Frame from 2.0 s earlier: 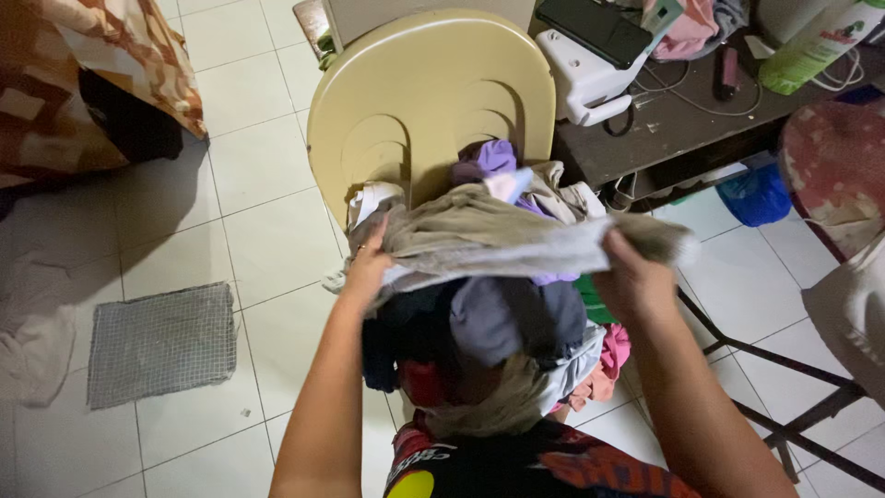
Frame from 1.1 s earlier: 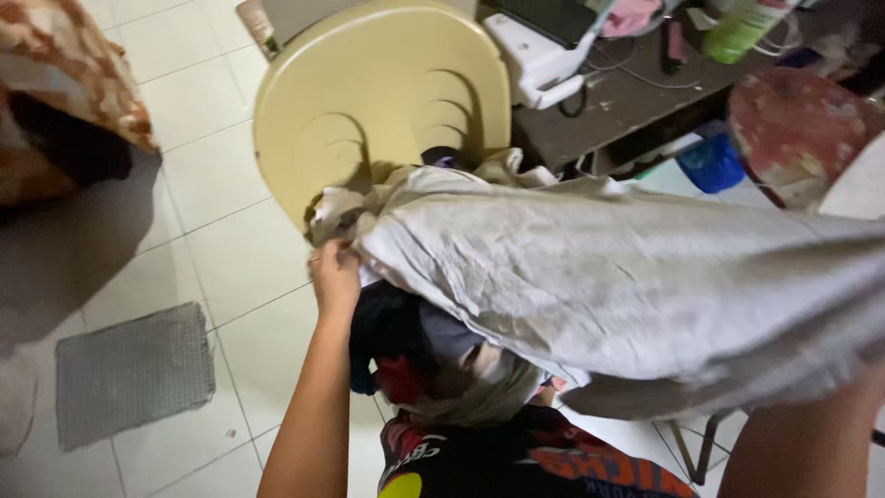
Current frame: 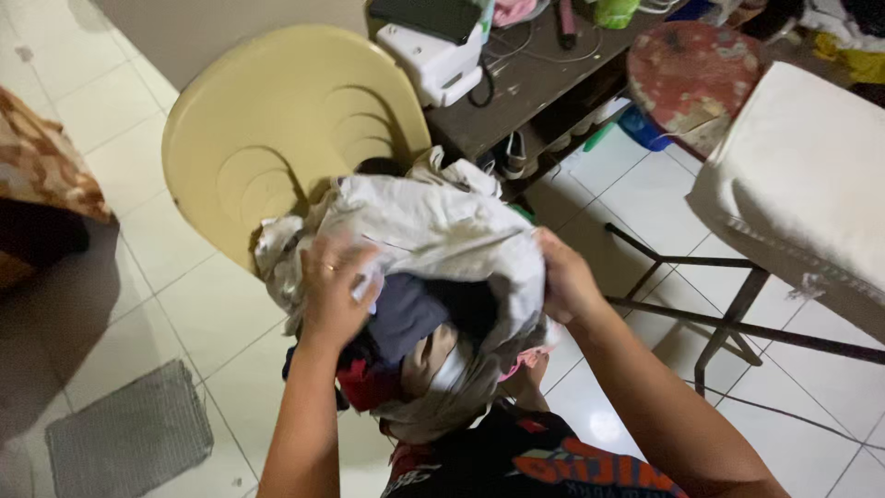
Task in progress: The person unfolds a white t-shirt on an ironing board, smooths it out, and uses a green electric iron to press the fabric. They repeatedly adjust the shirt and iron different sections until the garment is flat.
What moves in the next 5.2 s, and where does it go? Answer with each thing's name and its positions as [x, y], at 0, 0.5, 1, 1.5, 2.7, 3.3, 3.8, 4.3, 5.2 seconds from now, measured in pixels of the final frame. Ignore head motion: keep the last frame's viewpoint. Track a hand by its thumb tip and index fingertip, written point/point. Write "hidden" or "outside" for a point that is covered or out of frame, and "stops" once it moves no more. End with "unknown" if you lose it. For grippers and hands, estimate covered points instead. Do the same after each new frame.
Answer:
white sleeveless shirt: [436, 238] [515, 280] [661, 230] [806, 261] [855, 247] stops
left hand: [381, 276]/[376, 252] [344, 233]/[316, 204] [554, 137]/[536, 110] [720, 108]/[701, 105] [833, 252]/[844, 239] outside [867, 494]/[850, 491] outside outside
right hand: [537, 237]/[520, 238] [628, 267]/[634, 244] outside outside outside outside outside outside/[880, 435] outside

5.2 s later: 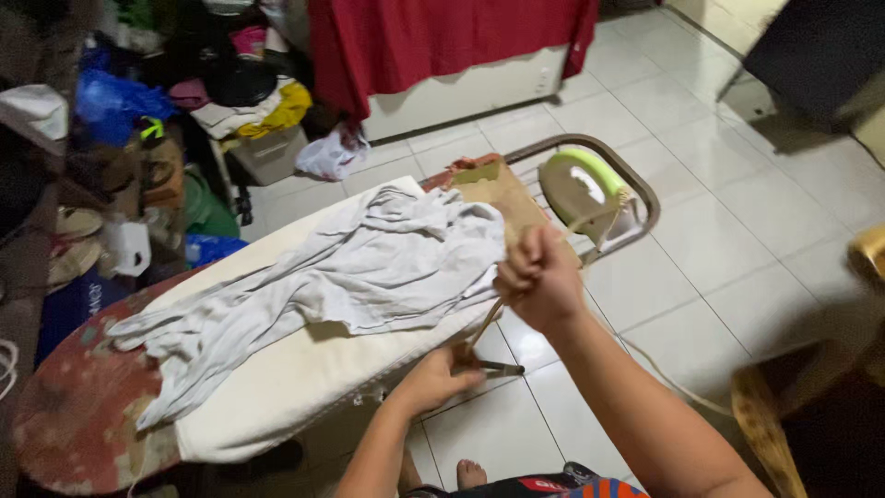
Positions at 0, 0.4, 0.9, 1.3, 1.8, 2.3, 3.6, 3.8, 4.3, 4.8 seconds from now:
white sleeveless shirt: [346, 277] [346, 277] [346, 277] [346, 277] [346, 277] [346, 277] [346, 277] [346, 277] [346, 277] [355, 292]
iron's beige power cord with plug: [487, 318] [431, 320] [212, 451] [223, 475] outside outside outside stops
left hand: [480, 371]/[475, 354] [329, 396]/[315, 405] [114, 460]/[103, 489] outside outside outside outside outside [105, 372]/[116, 336] [256, 305]/[248, 285]
right hand: [552, 229]/[540, 262] [598, 190]/[588, 209] [326, 313]/[332, 334] outside outside outside outside [242, 238]/[217, 255] [409, 184]/[373, 193] [337, 262]/[328, 241]

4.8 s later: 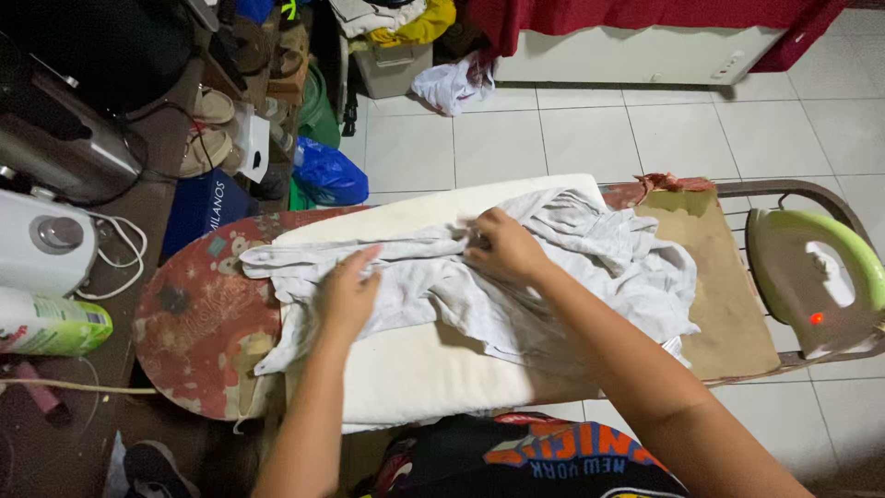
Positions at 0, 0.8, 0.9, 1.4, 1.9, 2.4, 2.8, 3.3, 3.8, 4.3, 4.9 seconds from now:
white sleeveless shirt: [477, 284] [489, 269] [491, 261] [452, 223] [474, 257] [465, 271] [464, 277] [485, 276] [475, 271] [490, 256] [488, 260]
left hand: [382, 271]/[377, 246] [399, 256]/[397, 254] [396, 239]/[396, 243] [259, 201]/[273, 170] [321, 237]/[292, 176] [395, 262]/[339, 197] [410, 285]/[381, 267] [443, 317]/[447, 303] [451, 320]/[444, 314] [444, 306]/[429, 285] [435, 316]/[437, 298]
right hand: [472, 250]/[468, 223] [483, 257]/[490, 249] [457, 288]/[464, 267] [608, 176]/[601, 179] [433, 299]/[438, 250] [469, 227]/[455, 225] [464, 240]/[466, 234] [453, 259]/[447, 236] [478, 197]/[479, 178] [512, 197]/[521, 174] [456, 275]/[450, 254]

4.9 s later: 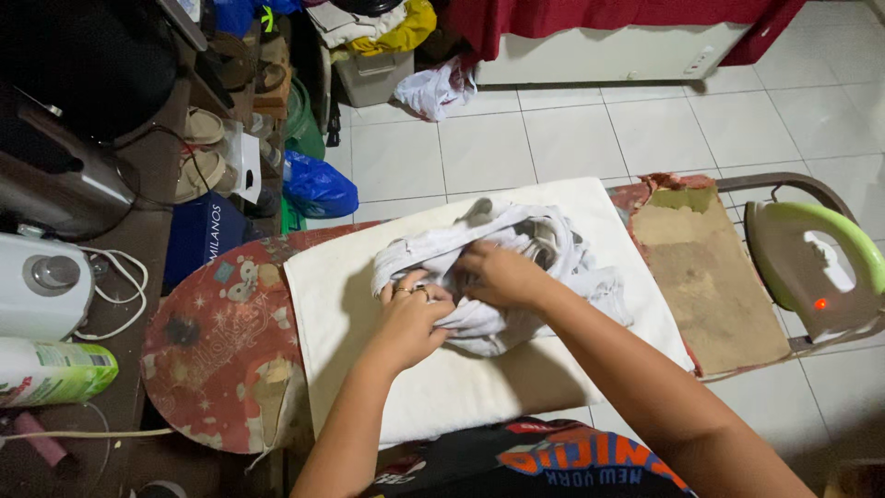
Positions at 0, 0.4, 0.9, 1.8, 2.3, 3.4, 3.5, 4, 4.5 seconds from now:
white sleeveless shirt: [491, 270] [487, 281] [488, 287] [447, 253] [464, 306] [465, 287] [480, 281] [486, 286] [484, 307]
left hand: [450, 335]/[452, 317] [453, 340]/[445, 327] [451, 347]/[457, 309] [284, 296]/[290, 285] [346, 356]/[359, 310] [442, 316]/[429, 313] [399, 305]/[390, 305] [345, 255]/[348, 254] [460, 343]/[451, 323]
right hand: [468, 291]/[460, 270] [472, 249]/[477, 244] [480, 267]/[477, 258] [620, 192]/[603, 192] [593, 238]/[606, 221] [607, 198]/[599, 197] [640, 183]/[636, 196] [664, 178]/[647, 182] [584, 244]/[582, 239]

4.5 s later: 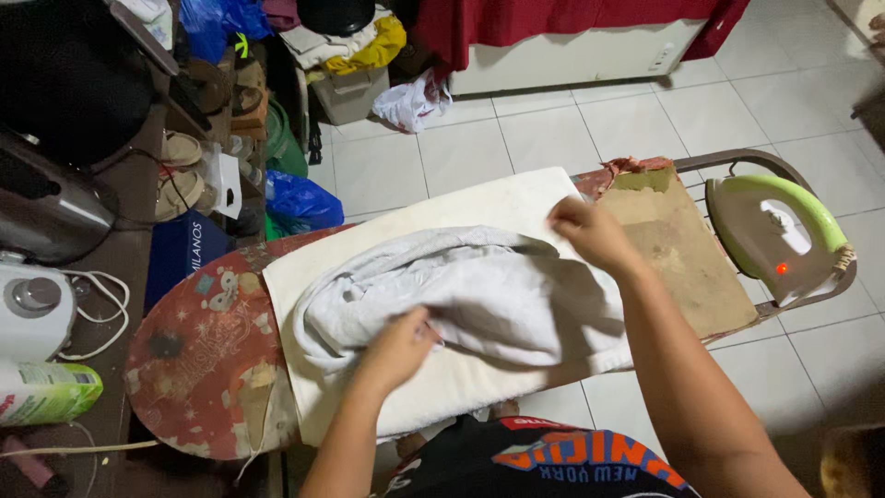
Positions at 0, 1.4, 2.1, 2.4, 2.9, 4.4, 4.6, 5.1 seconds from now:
white sleeveless shirt: [463, 297] [473, 263] [433, 264] [448, 289] [456, 327] [508, 312] [516, 321] [522, 309]
left hand: [442, 333]/[433, 316] [462, 291]/[453, 275] [258, 252]/[204, 149] [278, 232]/[280, 206] [318, 239]/[307, 209] [390, 305]/[364, 256] [367, 302]/[356, 271] [412, 290]/[412, 276]
right hand: [555, 230]/[553, 226] [622, 161]/[587, 148] [662, 116]/[666, 92] [601, 113]/[609, 86] [597, 159]/[597, 145] [563, 180]/[570, 179] [556, 210]/[562, 180] [441, 282]/[437, 260]

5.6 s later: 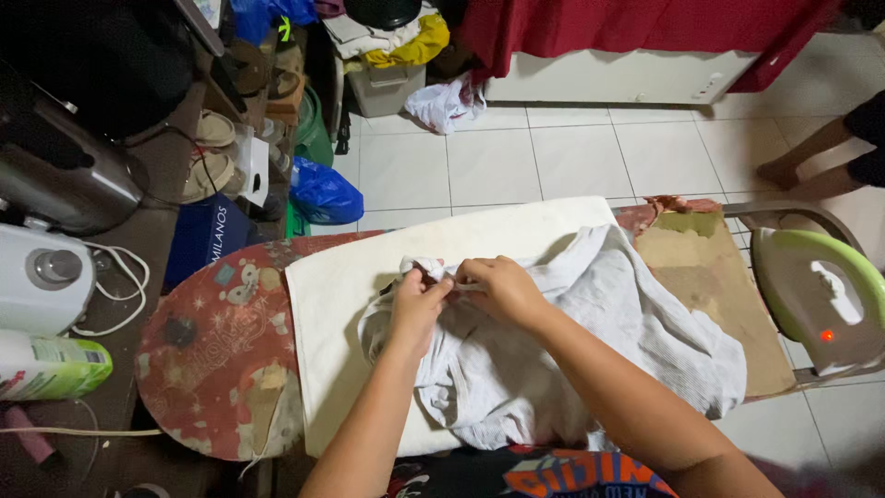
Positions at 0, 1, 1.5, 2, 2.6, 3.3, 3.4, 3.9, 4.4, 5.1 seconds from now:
white sleeveless shirt: [553, 339] [553, 341] [556, 346] [566, 347] [558, 358] [533, 341] [525, 328] [527, 330] [517, 325] [510, 354]
left hand: [448, 281]/[443, 267] [451, 289]/[446, 287] [415, 282]/[419, 277] [400, 301]/[386, 298] [377, 291]/[381, 272] [405, 317]/[410, 301] [409, 328]/[395, 303] [397, 306]/[396, 296] [337, 295]/[350, 290] [398, 289]/[409, 285]
right hand: [464, 298]/[462, 280] [478, 285]/[485, 276] [482, 325]/[483, 325] [474, 345]/[480, 343] [473, 360]/[477, 365] [525, 185]/[515, 180] [524, 174]/[518, 152] [529, 197]/[532, 177] [540, 180]/[535, 160] [467, 218]/[446, 197]

